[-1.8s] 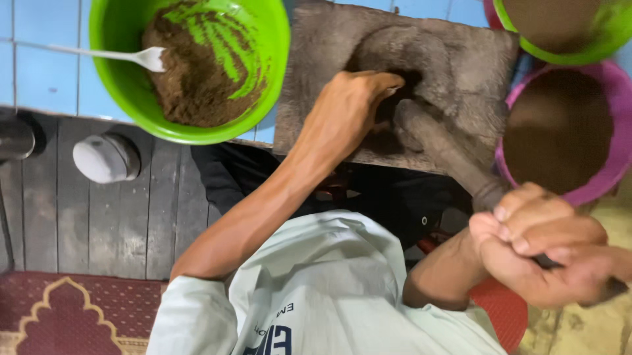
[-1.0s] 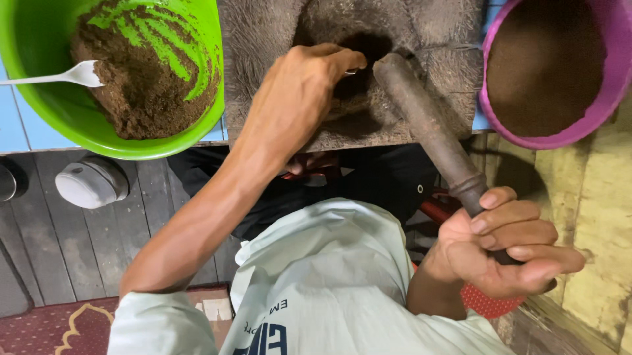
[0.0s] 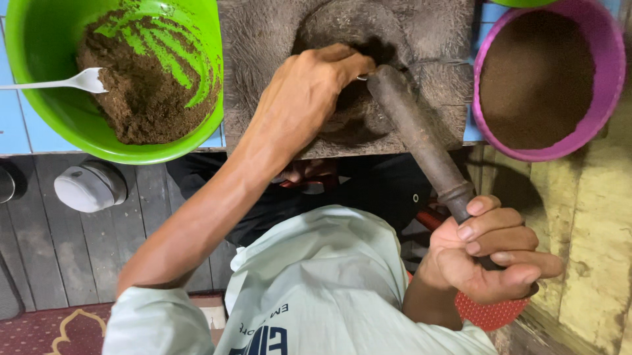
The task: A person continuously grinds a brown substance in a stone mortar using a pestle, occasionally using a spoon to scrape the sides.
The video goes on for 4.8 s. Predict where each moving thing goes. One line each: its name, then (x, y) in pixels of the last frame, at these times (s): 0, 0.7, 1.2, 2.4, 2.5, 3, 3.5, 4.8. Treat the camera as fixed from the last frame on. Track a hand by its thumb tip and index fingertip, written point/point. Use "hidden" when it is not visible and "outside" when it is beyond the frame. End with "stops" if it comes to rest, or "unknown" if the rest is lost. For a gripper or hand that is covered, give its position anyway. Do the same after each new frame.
dark stone pestle: (438, 169) (437, 168) (437, 166) (436, 165) (436, 165) (437, 167) (438, 168) (395, 122)
small metal spoon: (361, 78) (348, 77) (334, 99) (342, 58) (338, 45) (333, 52) (334, 70) (298, 52)
left hand: (350, 85)/(372, 77) (334, 77)/(356, 63) (316, 99)/(349, 98) (332, 67)/(343, 76) (315, 65)/(337, 56) (299, 71)/(336, 67) (309, 84)/(340, 59) (291, 59)/(312, 36)
right hand: (536, 275)/(507, 260) (533, 275)/(504, 261) (537, 274)/(505, 258) (537, 274)/(505, 258) (536, 270)/(506, 257) (537, 268)/(507, 257) (544, 269)/(510, 256) (500, 134)/(491, 141)

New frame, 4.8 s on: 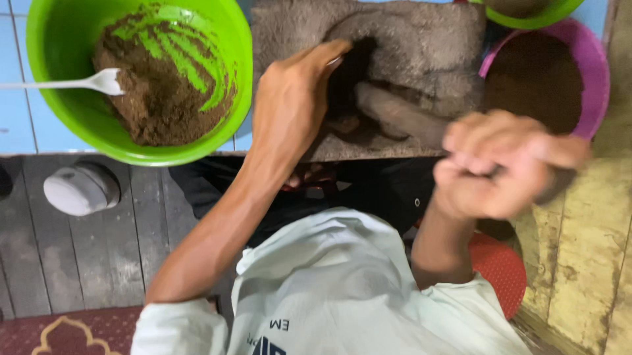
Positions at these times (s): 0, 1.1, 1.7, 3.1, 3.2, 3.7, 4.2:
dark stone pestle: (434, 129) (484, 168) (481, 164) (414, 90) (435, 100) (443, 108) (427, 109)
small metal spoon: (334, 61) (357, 123) (350, 90) (313, 64) stops
left hand: (326, 68)/(348, 47) (338, 124)/(360, 117) (333, 94)/(363, 73) (314, 64)/(331, 49) (308, 70)/(329, 51) (315, 70)/(331, 54) (316, 69)/(331, 55)
right hand: (533, 142)/(531, 148) (616, 272)/(576, 259) (615, 258)/(566, 253) (469, 61)/(440, 101) (590, 130)/(472, 131) (566, 99)/(495, 139) (546, 114)/(471, 123)

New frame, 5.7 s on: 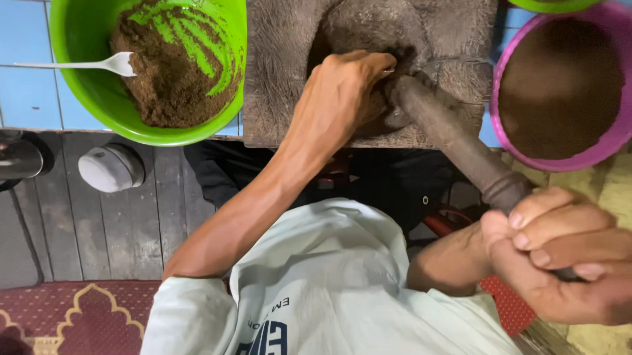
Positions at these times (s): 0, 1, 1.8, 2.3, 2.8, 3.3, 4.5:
dark stone pestle: (486, 170) (471, 174) stops
small metal spoon: (387, 71) (354, 66) (378, 94) (377, 52) (370, 83) (348, 76) (348, 85)
left hand: (366, 82)/(388, 67) (360, 54)/(360, 59) (359, 96)/(385, 86) (373, 45)/(389, 36) (363, 81)/(374, 78) (348, 71)/(357, 72) (339, 81)/(359, 76)
right hand: (631, 300)/(573, 270) (577, 284)/(546, 272) (578, 283)/(549, 269) (572, 279)/(541, 267) (573, 277)/(544, 266) (570, 280)/(540, 267) (566, 283)/(539, 271)

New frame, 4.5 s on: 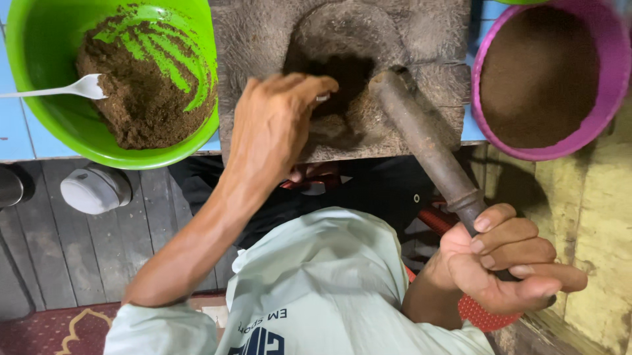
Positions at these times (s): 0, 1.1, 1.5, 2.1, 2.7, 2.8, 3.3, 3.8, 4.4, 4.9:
dark stone pestle: (449, 177) (385, 113) (395, 128) (457, 183) (454, 183) (454, 182) (457, 179) (439, 131) (361, 101) (366, 91)
small metal spoon: (322, 98) (271, 72) (291, 77) (353, 94) (331, 42) (344, 52) (342, 90) (285, 60) (278, 56) (265, 60)
left hand: (313, 95)/(333, 88) (277, 71)/(288, 45) (290, 80)/(303, 56) (331, 103)/(351, 104) (318, 46)/(330, 51) (333, 60)/(330, 73) (329, 95)/(343, 92) (276, 68)/(287, 52) (274, 63)/(287, 50) (263, 65)/(278, 47)
right hand: (553, 287)/(527, 275) (451, 89)/(445, 125) (465, 123)/(457, 139) (599, 323)/(551, 288) (585, 305)/(543, 278) (584, 301)/(543, 277) (591, 296)/(548, 272) (473, 130)/(497, 171) (396, 49)/(391, 118) (401, 18)/(401, 94)

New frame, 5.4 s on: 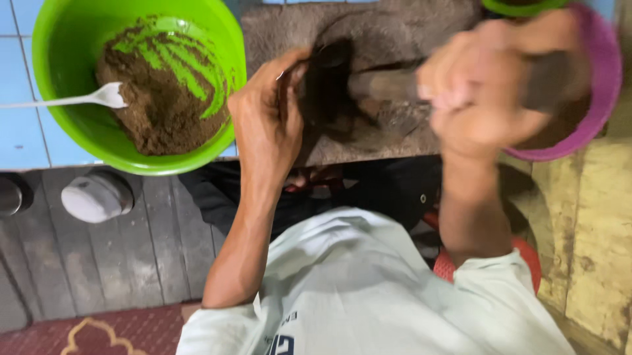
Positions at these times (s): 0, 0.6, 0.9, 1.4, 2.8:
dark stone pestle: (421, 85) (415, 82) (404, 91) (423, 93) (414, 101)
small metal spoon: (293, 67) (309, 61) (306, 65) (295, 65) (312, 61)
right hand: (496, 38)/(470, 86) (536, 132)/(450, 90) (456, 44)/(443, 98) (553, 147)/(461, 104) (446, 41)/(469, 55)

